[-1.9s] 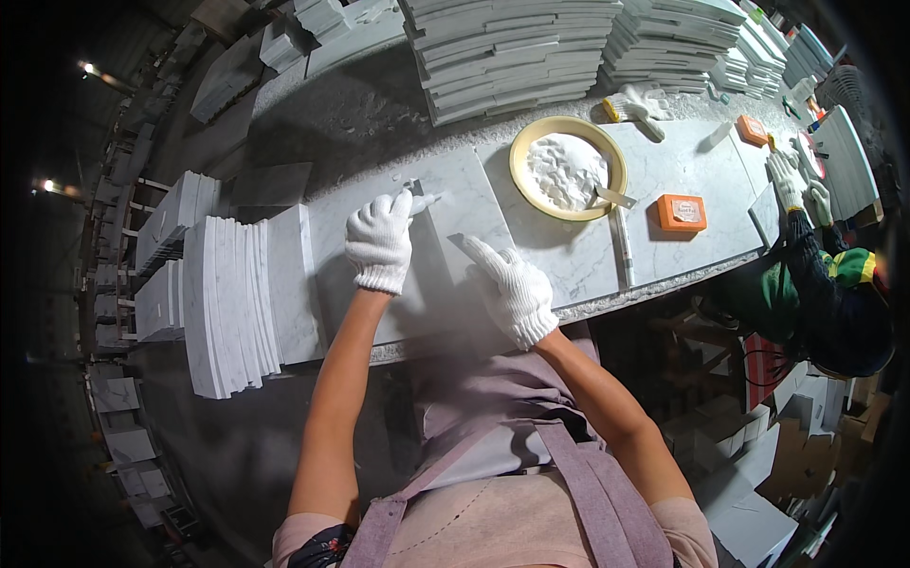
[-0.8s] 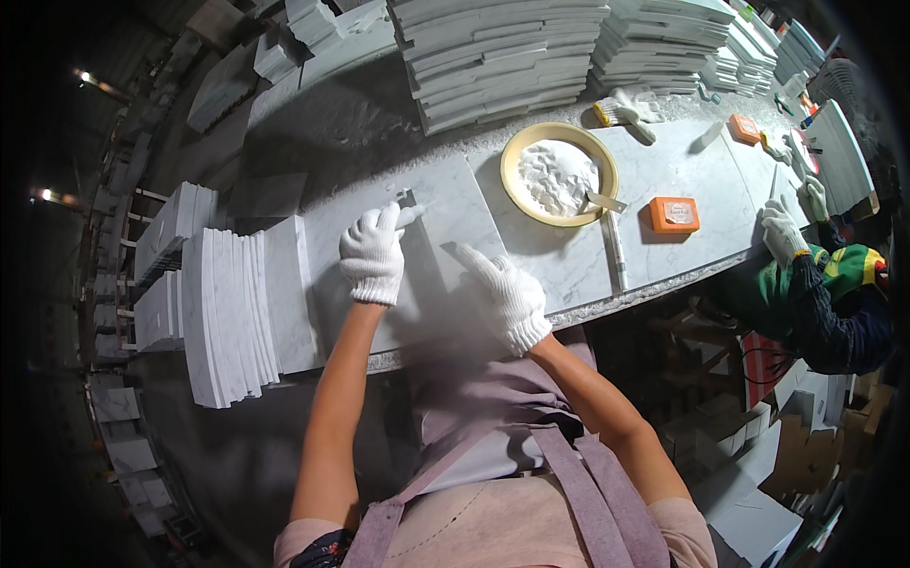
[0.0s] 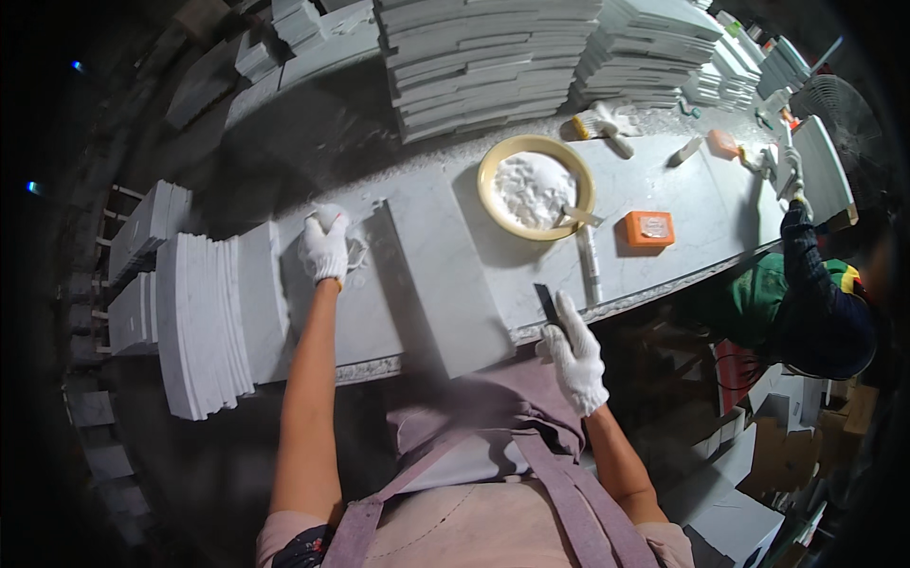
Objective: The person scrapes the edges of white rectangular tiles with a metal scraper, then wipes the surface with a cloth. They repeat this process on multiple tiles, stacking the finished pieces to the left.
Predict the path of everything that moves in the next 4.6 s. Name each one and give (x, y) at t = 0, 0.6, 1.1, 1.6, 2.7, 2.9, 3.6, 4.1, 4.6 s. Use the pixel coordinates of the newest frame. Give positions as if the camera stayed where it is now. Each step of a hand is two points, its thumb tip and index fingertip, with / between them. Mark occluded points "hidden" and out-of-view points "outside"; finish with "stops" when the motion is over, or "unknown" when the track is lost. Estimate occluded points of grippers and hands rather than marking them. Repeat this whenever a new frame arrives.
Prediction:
thin metal scraper blade: (547, 305) (535, 229) (517, 215) (522, 205) (443, 211) (442, 214) (460, 271) (434, 290) (430, 294)
left hand: (340, 217)/(322, 219) (380, 274)/(348, 255) (421, 291)/(412, 271) (421, 291)/(413, 273) (421, 290)/(416, 273) (421, 291)/(416, 272) (425, 249)/(405, 221) (443, 216)/(420, 181) (427, 199)/(407, 176)
right hand: (548, 336)/(559, 300) (550, 241)/(548, 221) (532, 220)/(533, 211) (530, 213)/(529, 207) (458, 216)/(456, 205) (454, 219)/(453, 208) (467, 298)/(465, 277) (454, 327)/(437, 289) (443, 323)/(438, 292)

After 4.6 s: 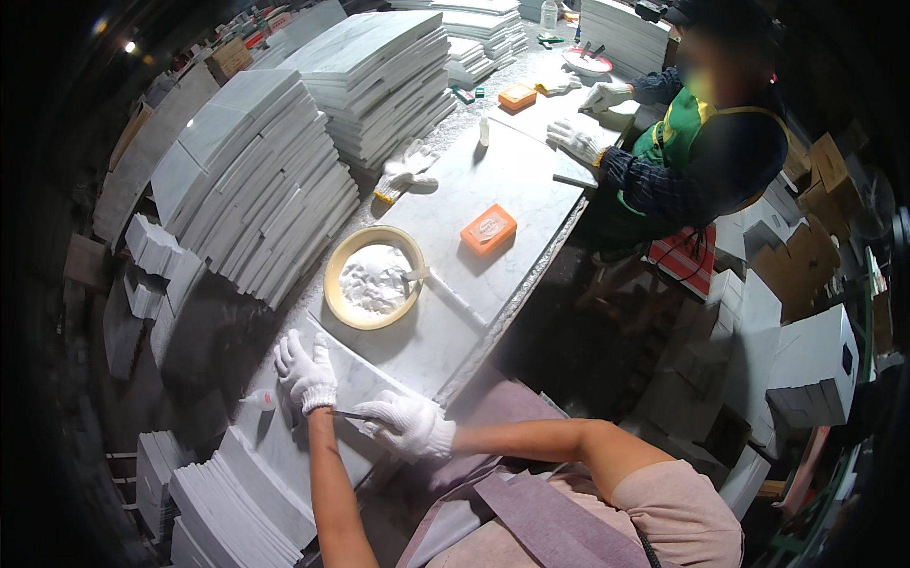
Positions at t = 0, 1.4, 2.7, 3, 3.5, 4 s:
thin metal scraper blade: (351, 415) (362, 407) (375, 403) (396, 385) (418, 419) (324, 347)
left hand: (317, 341)/(292, 334) (310, 354)/(283, 349) (335, 374)/(318, 353) (305, 360)/(277, 345) (391, 367)/(362, 340) (366, 410)/(343, 396)
right hand: (376, 429)/(356, 410) (392, 414)/(362, 398) (392, 416)/(381, 399) (410, 405)/(398, 392) (441, 404)/(408, 407) (347, 353)/(330, 337)

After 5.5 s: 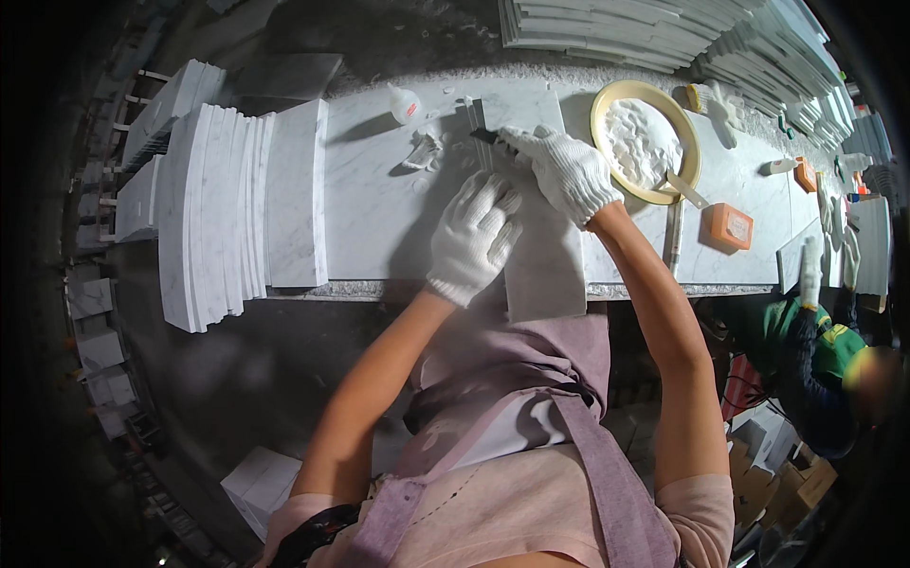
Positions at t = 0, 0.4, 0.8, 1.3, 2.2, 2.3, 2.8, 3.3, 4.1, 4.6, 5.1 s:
thin metal scraper blade: (488, 136) (507, 107) (496, 109) (494, 121) (635, 255) (638, 297) (645, 273) (637, 264) (642, 275) (596, 257) (580, 251)
left hand: (517, 224)/(516, 198) (515, 224)/(515, 199) (515, 224)/(516, 199) (513, 224)/(514, 199) (512, 222)/(513, 198) (512, 224)/(514, 201) (505, 232)/(509, 208) (502, 230)/(507, 208) (611, 326)/(610, 289) (588, 288)/(591, 291) (571, 279)/(580, 279)
right hand: (540, 157)/(511, 132) (551, 129)/(524, 104) (541, 127)/(513, 104) (545, 128)/(514, 108) (639, 278)/(630, 272) (641, 303)/(630, 301) (647, 301)/(648, 286) (637, 297)/(646, 282) (629, 313)/(628, 286) (604, 333)/(595, 321) (624, 335)/(616, 336)

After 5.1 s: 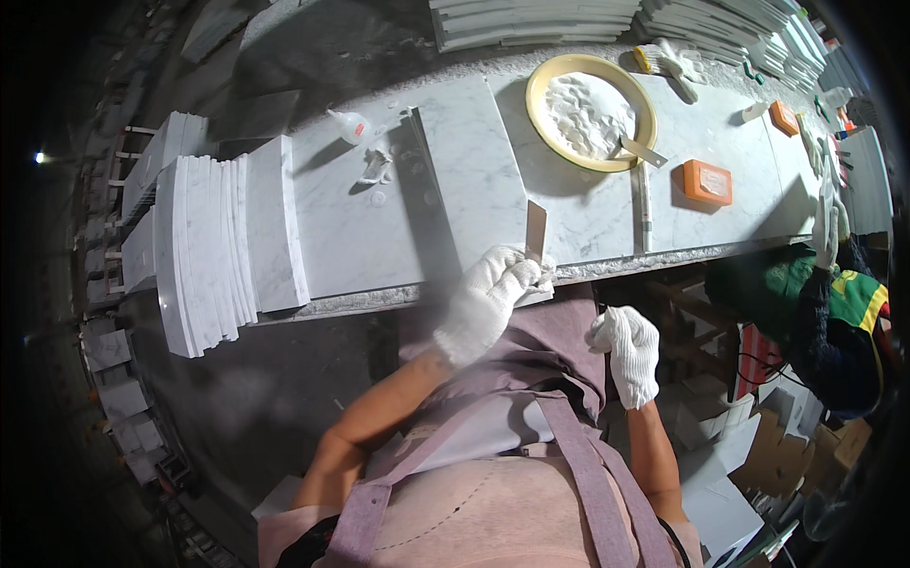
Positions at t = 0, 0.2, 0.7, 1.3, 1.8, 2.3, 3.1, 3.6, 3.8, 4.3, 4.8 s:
thin metal scraper blade: (535, 234) (534, 239) (545, 249) (510, 252) (505, 254) (511, 240) stops
thin metal scraper blade: (643, 152) (643, 152) (638, 146) (539, 236) (522, 234) (494, 257) (495, 260) (506, 248) (517, 236) (496, 256) (506, 252)
left hand: (528, 263)/(540, 262) (520, 271)/(526, 267) (521, 271)/(526, 261) (498, 273)/(493, 256) (497, 273)/(494, 265) (496, 272)/(490, 265) stops
right hand: (604, 315)/(597, 318) (628, 283)/(640, 263) (652, 151)/(658, 150) (559, 260)/(561, 234) (535, 269)/(525, 237) (519, 287)/(509, 252) (528, 286)/(513, 252) (533, 286)/(515, 245) (535, 276)/(525, 239) (536, 282)/(518, 249) (536, 281)/(517, 247)

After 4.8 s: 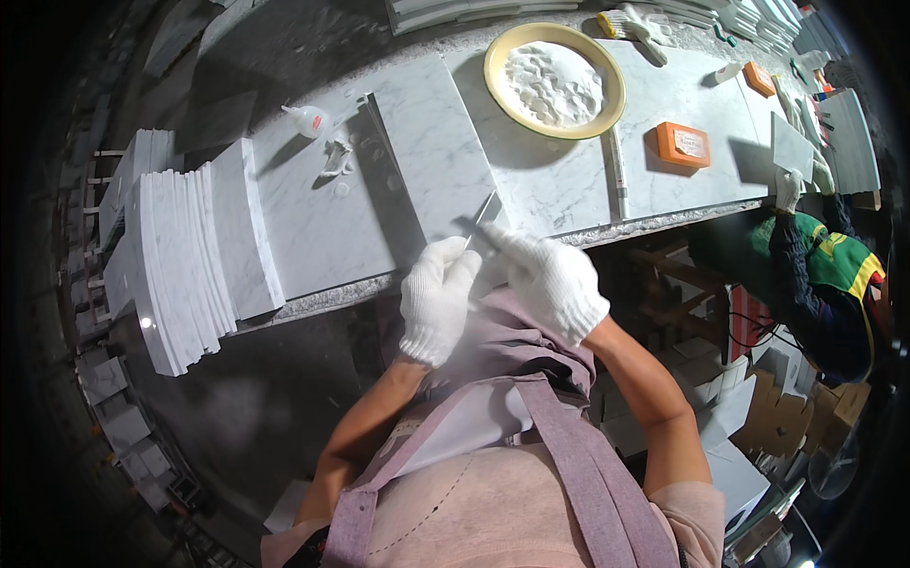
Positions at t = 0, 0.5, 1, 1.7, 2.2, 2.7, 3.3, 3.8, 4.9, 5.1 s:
thin metal scraper blade: (475, 231) (477, 233) (485, 221) (473, 227) (472, 226) (468, 228) (474, 231) (469, 237) (482, 214) (481, 221)

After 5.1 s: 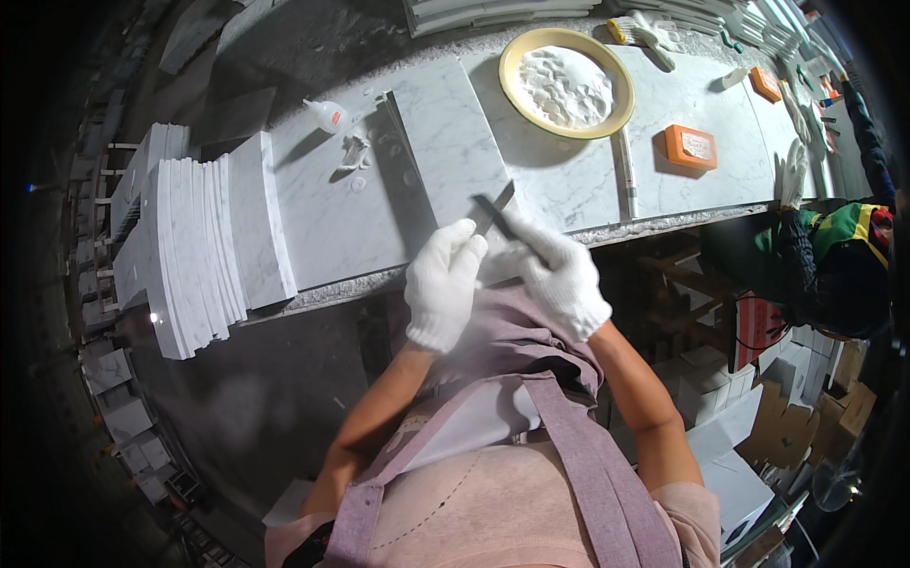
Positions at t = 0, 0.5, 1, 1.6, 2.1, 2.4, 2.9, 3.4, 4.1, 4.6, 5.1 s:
thin metal scraper blade: (496, 207) (506, 224) (502, 226) (473, 198) (468, 181) (516, 148) (531, 89) (518, 96) stops
thin metal scraper blade: (495, 216) (511, 222) (527, 218) (540, 204) (566, 214) (585, 240) (608, 255) (606, 243) (556, 173) (560, 179) (559, 164)
left hand: (477, 241)/(471, 228) (481, 251)/(489, 236) (483, 248)/(489, 233) (460, 223)/(460, 202) (446, 215)/(439, 196) (484, 169)/(484, 150) (515, 95)/(493, 71) (548, 366)/(558, 340) (466, 190)/(453, 145) (462, 155)/(443, 117) (451, 191)/(442, 158)
right hand: (521, 244)/(514, 212) (536, 254)/(521, 223) (533, 265)/(526, 229) (549, 234)/(570, 192) (575, 242)/(587, 211) (594, 266)/(602, 234) (616, 281)/(623, 251) (613, 268)/(623, 238) (570, 199)/(566, 163) (566, 209)/(563, 175) (569, 194)/(573, 161)

